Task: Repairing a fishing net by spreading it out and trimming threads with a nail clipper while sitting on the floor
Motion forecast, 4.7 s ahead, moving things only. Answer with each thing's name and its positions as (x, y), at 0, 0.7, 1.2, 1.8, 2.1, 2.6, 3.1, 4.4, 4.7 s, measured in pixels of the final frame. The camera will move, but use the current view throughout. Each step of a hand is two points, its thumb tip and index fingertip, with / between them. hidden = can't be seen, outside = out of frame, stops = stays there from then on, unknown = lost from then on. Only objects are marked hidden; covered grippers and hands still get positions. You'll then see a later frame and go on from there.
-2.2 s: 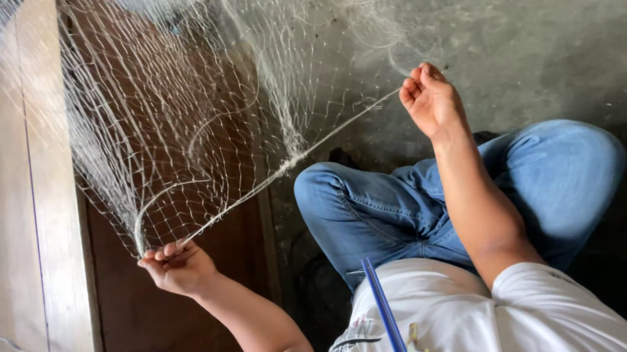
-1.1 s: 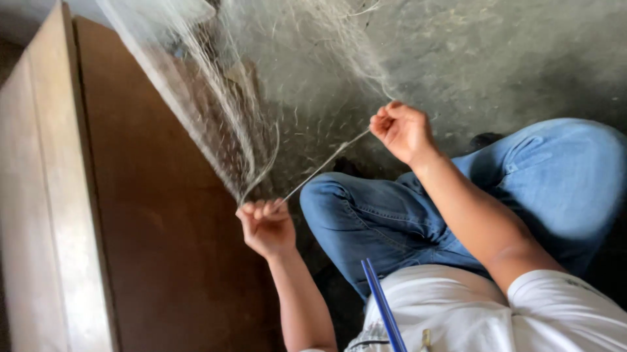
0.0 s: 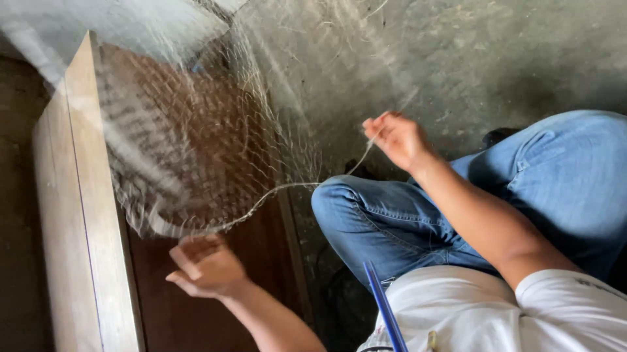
white fishing net: (235, 108) (249, 106) (241, 109) (297, 74) (296, 87) (255, 105) (240, 124) (306, 48) (303, 66)
left hand: (168, 276)/(194, 246) (203, 256)/(214, 258) (195, 267)/(200, 266) (304, 209)/(310, 202) (268, 217)/(284, 215) (193, 274)/(204, 265) (179, 292)/(183, 281) (222, 223)/(238, 215) (320, 168)/(352, 163)
right hand: (384, 120)/(383, 119) (406, 95)/(412, 89) (416, 100)/(421, 96) (334, 178)/(346, 171) (353, 155)/(360, 152) (443, 71)/(456, 67) (472, 70)/(490, 60) (420, 151)/(433, 148) (374, 175)/(381, 168)

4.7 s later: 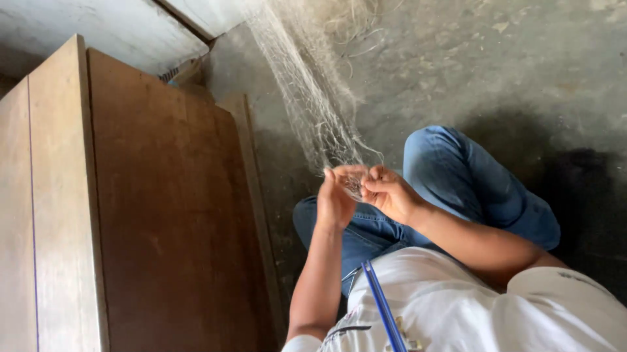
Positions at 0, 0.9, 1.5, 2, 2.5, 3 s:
white fishing net: (312, 78) (288, 114) (282, 116) (259, 109) (279, 77) (223, 79)
left hand: (322, 171)/(350, 168) (319, 235)/(333, 216) (247, 214)/(268, 194) (220, 229)/(232, 234) (293, 166)/(292, 152) (205, 219)/(212, 216)
right hand: (370, 179)/(376, 172) (367, 155)/(364, 151) (389, 129)/(385, 132) (370, 129)/(368, 128) (320, 177)/(320, 175) (334, 152)/(330, 151)

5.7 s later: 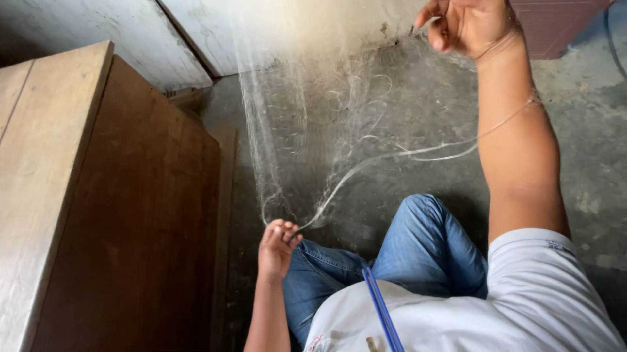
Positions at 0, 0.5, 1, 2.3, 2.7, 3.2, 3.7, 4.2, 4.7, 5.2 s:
white fishing net: (313, 78) (349, 84) (348, 92) (331, 74) (328, 79) (336, 85) (313, 103) (278, 132) (253, 142) (260, 145)
left hand: (277, 227)/(279, 220) (321, 230)/(322, 225) (330, 227)/(332, 221) (310, 124)/(314, 102) (303, 127)/(304, 101) (401, 220)/(408, 214) (245, 165)/(217, 148) (152, 267)/(141, 250) (136, 242)/(108, 241) (217, 224)/(192, 217)

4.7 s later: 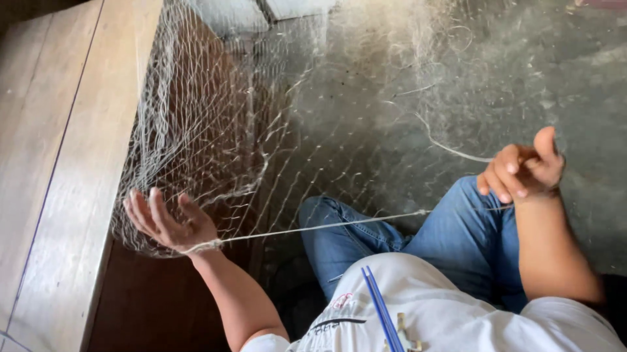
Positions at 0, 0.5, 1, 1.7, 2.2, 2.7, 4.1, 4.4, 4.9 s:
white fishing net: (294, 108) (304, 108) (306, 112) (374, 108) (407, 121) (285, 135) (346, 90) (353, 74) (346, 69)
left hand: (177, 195)/(152, 192) (253, 186)/(228, 178) (307, 201)/(299, 192) (336, 185)/(330, 169) (384, 195)/(404, 194) (240, 201)/(248, 199) (266, 187)/(263, 184) (279, 180)/(277, 180) (275, 200)/(277, 192)
right hand: (549, 128)/(513, 171) (514, 128)/(500, 125) (333, 162)/(314, 172) (526, 162)/(508, 156) (445, 187)/(430, 189) (499, 102)/(486, 102) (576, 92)/(572, 96) (588, 112)/(594, 112) (626, 146)/outside

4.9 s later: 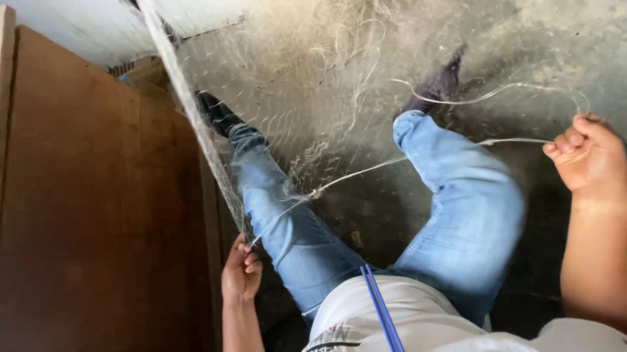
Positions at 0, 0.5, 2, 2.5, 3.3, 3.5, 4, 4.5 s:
white fishing net: (289, 88) (293, 106) hidden (337, 63) (299, 93) (292, 82) (289, 64) (268, 50)
left hand: (243, 246)/(242, 236) (224, 252)/(222, 244) (393, 102)/(404, 113) (297, 196)/(297, 195) (285, 235)/(290, 232) (296, 233)/(298, 231) (311, 235)/(311, 234) (302, 253)/(305, 253)
right hand: (574, 120)/(585, 121) (577, 148)/(584, 145) unknown

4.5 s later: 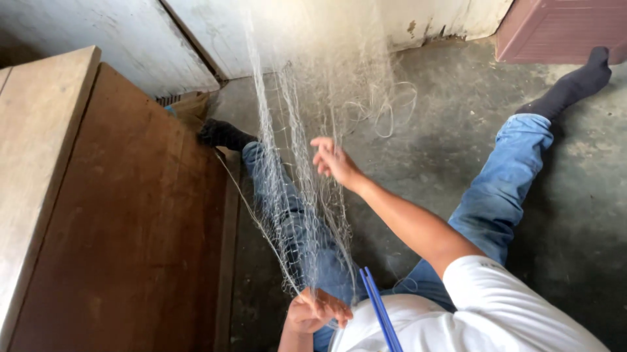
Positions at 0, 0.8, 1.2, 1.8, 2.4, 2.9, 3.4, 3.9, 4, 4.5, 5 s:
white fishing net: (309, 112) (310, 128) (334, 104) (344, 82) (372, 44) (405, 28) (388, 31) (390, 36) (390, 37) (393, 83) (370, 114)
left hand: (318, 309)/(321, 310) (332, 324)/(335, 323) (339, 259)/(342, 247) (300, 213)/(311, 204) (393, 118)/(403, 91) (401, 121)/(410, 90) (380, 131)/(380, 98) (366, 125)/(365, 92) (368, 123)/(370, 94) (308, 176)/(309, 164) (314, 338)/(285, 319)
right hand: (322, 149)/(314, 147) (332, 100)/(330, 106) outside outside outside/(512, 38) outside outside outside/(518, 32) outside/(529, 32) outside/(622, 26) (594, 26)/(608, 46)

